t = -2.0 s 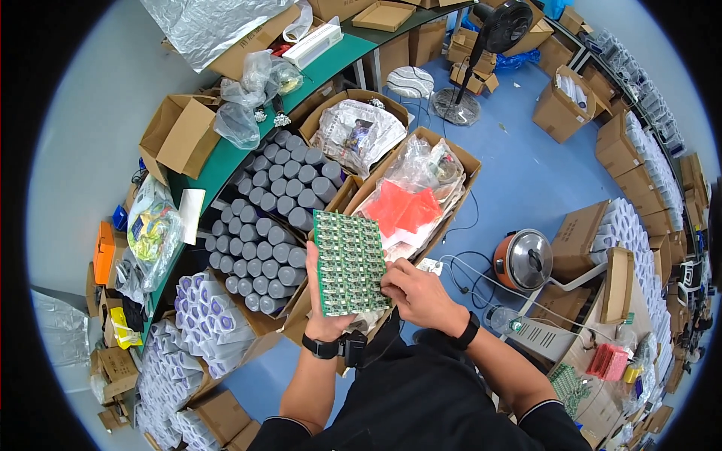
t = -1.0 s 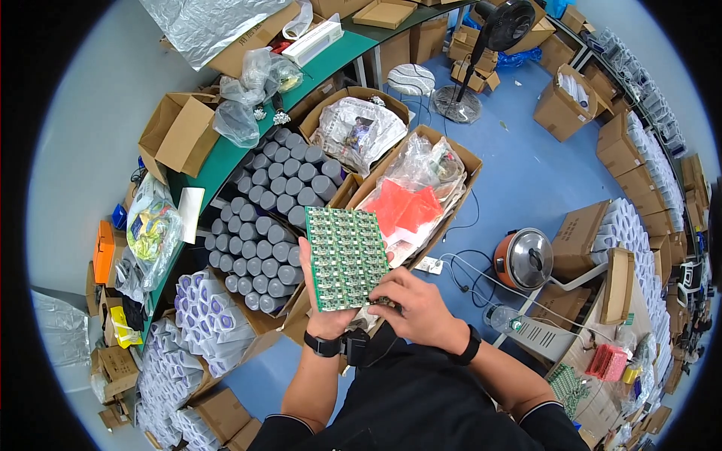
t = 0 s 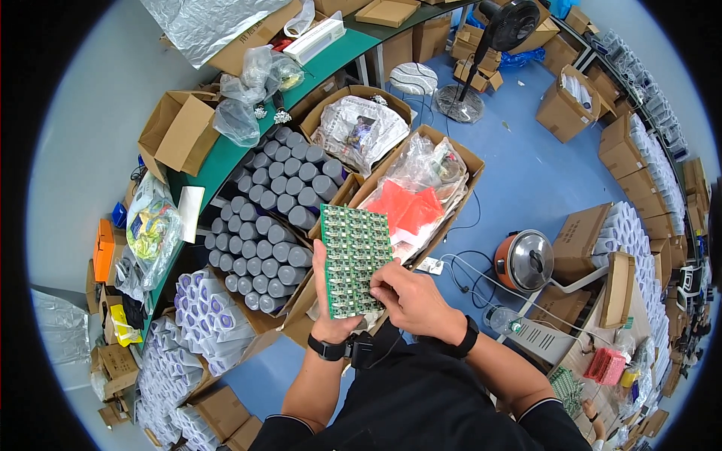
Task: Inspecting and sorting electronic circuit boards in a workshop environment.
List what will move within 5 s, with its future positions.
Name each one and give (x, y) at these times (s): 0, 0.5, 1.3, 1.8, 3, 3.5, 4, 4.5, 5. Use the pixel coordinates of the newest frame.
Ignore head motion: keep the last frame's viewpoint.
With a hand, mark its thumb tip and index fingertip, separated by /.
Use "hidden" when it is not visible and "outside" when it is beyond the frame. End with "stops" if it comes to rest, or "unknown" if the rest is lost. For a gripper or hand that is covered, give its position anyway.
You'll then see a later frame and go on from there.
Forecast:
green circuit board panel: (358, 260) (360, 262) (365, 268) (369, 272) (375, 278) (376, 277) (375, 277) (370, 269) (363, 263)
left hand: (314, 243)/(368, 230) (312, 245)/(367, 231) (322, 248)/(374, 239) (323, 251)/(376, 242) (334, 259)/(383, 255) (341, 258)/(383, 257) (338, 258)/(381, 253) (330, 248)/(380, 244) (324, 243)/(374, 240)
right hand: (374, 292)/(375, 282) (378, 277)/(381, 267) (387, 263)/(391, 252) (384, 256)/(386, 249) (391, 238)/(397, 228) (379, 244)/(382, 239) (373, 256)/(375, 251) (370, 266)/(375, 256) (362, 275)/(361, 270)

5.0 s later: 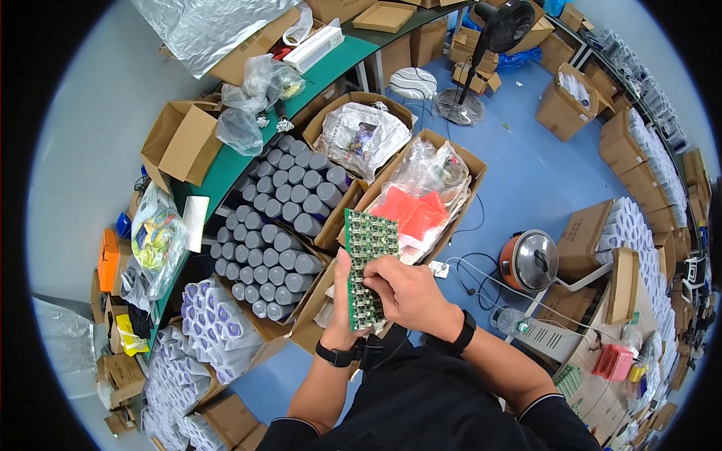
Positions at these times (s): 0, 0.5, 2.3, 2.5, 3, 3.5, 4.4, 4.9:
green circuit board panel: (372, 268) (369, 266) (342, 242) (354, 212) (559, 364) (520, 406) (538, 409) (538, 409)
green circuit board panel: (569, 381) (569, 381) (569, 381) (569, 381) (569, 381) (565, 386) (591, 371) (498, 309)
left hand: (333, 249)/(382, 245) (329, 247)/(381, 238) (353, 240)/(314, 228) (359, 222)/(337, 212) (570, 340)/(555, 352) (545, 390)/(572, 372) (597, 366)/(596, 335) (469, 263)/(516, 277)
right hand: (371, 280)/(371, 275) (375, 281)/(376, 274) (382, 293)/(387, 249) (423, 298)/(454, 247) (540, 378)/(542, 368) (506, 410)/(507, 411) (579, 378)/(578, 371) (514, 315)/(514, 315)

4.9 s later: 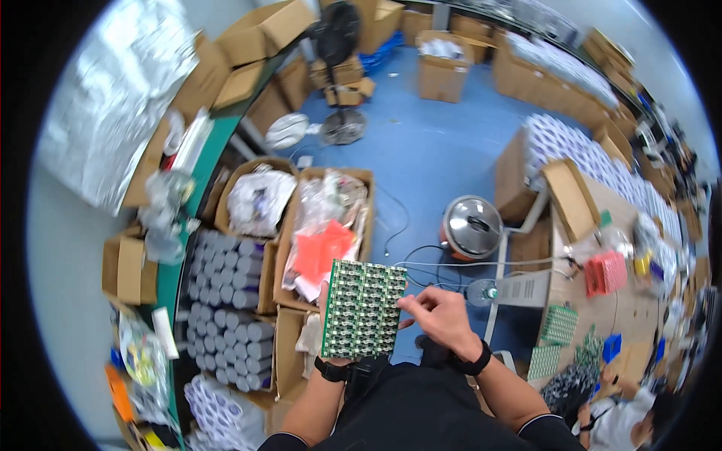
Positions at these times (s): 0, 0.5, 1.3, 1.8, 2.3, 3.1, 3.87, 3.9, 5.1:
green circuit board panel: (364, 309) (254, 343) (241, 327) (243, 320) stops
left hand: (318, 281)/(379, 270) (224, 328)/(254, 305) (214, 317)/(241, 289) (215, 315)/(238, 287) (214, 308)/(239, 284) (212, 306)/(238, 281) (209, 308)/(230, 285) (210, 308)/(231, 285) (213, 309)/(236, 288)
right hand: (402, 304)/(408, 303) (275, 306)/(274, 304) (266, 289)/(263, 282) (270, 294)/(264, 285) (274, 298)/(268, 291) (276, 302)/(273, 296) (283, 318)/(277, 310) (283, 319)/(276, 311) (266, 329)/(263, 321)

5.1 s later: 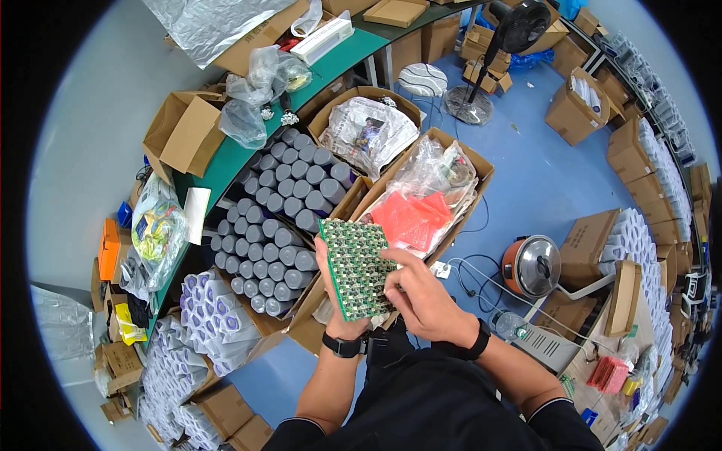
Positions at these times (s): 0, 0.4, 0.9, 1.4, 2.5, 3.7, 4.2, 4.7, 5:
green circuit board panel: (360, 269) (367, 266) (405, 250) (423, 240) (413, 226) (419, 239) (420, 233) (421, 230) (421, 225)
left hand: (315, 241)/(361, 231) (325, 236)/(367, 227) (360, 222)/(402, 212) (378, 211)/(420, 199) (369, 196)/(413, 186) (385, 206)/(420, 201) (384, 202)/(418, 197) (382, 199)/(419, 194) (384, 192)/(421, 190)
right hand: (386, 298)/(389, 289) (386, 295)/(386, 288) (422, 266)/(423, 257) (435, 248)/(437, 238) (418, 201)/(423, 190) (418, 181)/(420, 166) (421, 193)/(424, 179) (421, 200)/(425, 185) (420, 209)/(424, 197)

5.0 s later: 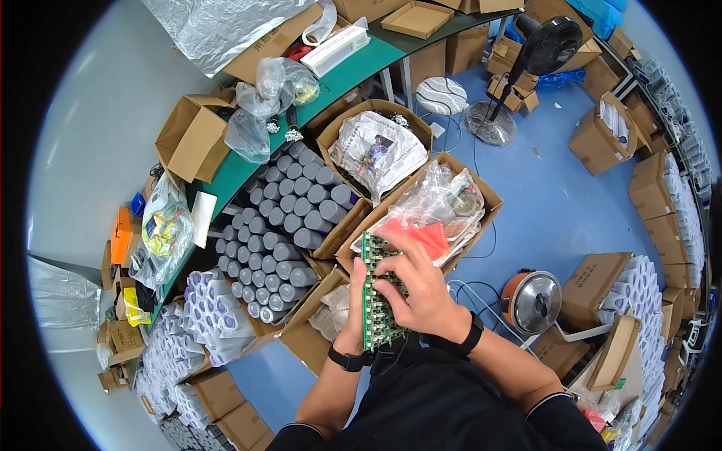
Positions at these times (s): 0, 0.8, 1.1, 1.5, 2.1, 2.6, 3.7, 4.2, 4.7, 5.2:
green circuit board panel: (385, 291) (380, 292) (372, 291) (366, 288) (357, 282) (440, 292) outside outside outside hidden
green circuit board panel: hidden hidden hidden hidden hidden (555, 435) (530, 440) (534, 442) (563, 418) (459, 332)
left hand: (350, 256)/(393, 251) (342, 258)/(388, 249) (334, 257)/(381, 254) (329, 253)/(376, 255) (320, 254)/(360, 246) (404, 250)/(446, 253) (506, 434)/(535, 429) (511, 436)/(544, 427) (572, 406)/(578, 373) (426, 279)/(490, 300)
right hand: (380, 281)/(383, 272) (376, 299)/(379, 289) (371, 308)/(373, 297) (366, 323)/(368, 315) (373, 312)/(376, 282) (445, 316)/(440, 295) (499, 438)/outside (496, 431)/outside (548, 423)/(551, 412) (490, 322)/(490, 321)

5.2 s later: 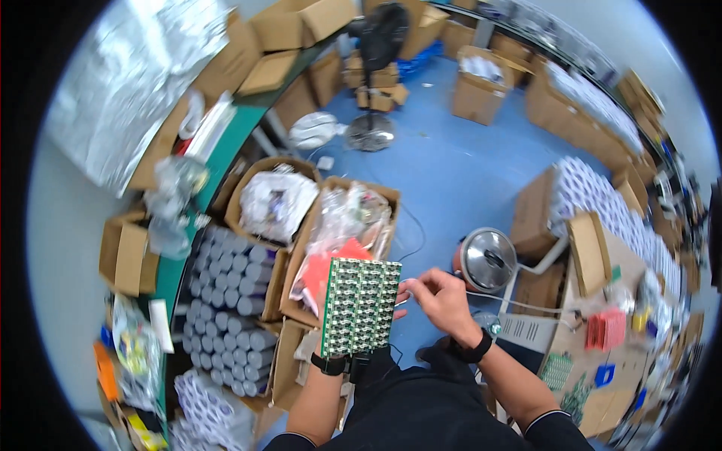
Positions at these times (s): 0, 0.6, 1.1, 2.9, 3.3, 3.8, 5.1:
green circuit board panel: (361, 307) (267, 322) (273, 319) (262, 320) stops
left hand: (314, 277)/(384, 269) (236, 307)/(276, 287) (238, 305)/(273, 284) (226, 307)/(260, 285) (226, 307)/(256, 287) (225, 306)/(255, 288) (229, 309)/(262, 289)
right hand: (404, 289)/(408, 289) (293, 288)/(289, 277) (296, 286)/(291, 277) (299, 323)/(292, 315) (299, 332)/(297, 325) (299, 336)/(296, 328) (283, 334)/(277, 327)

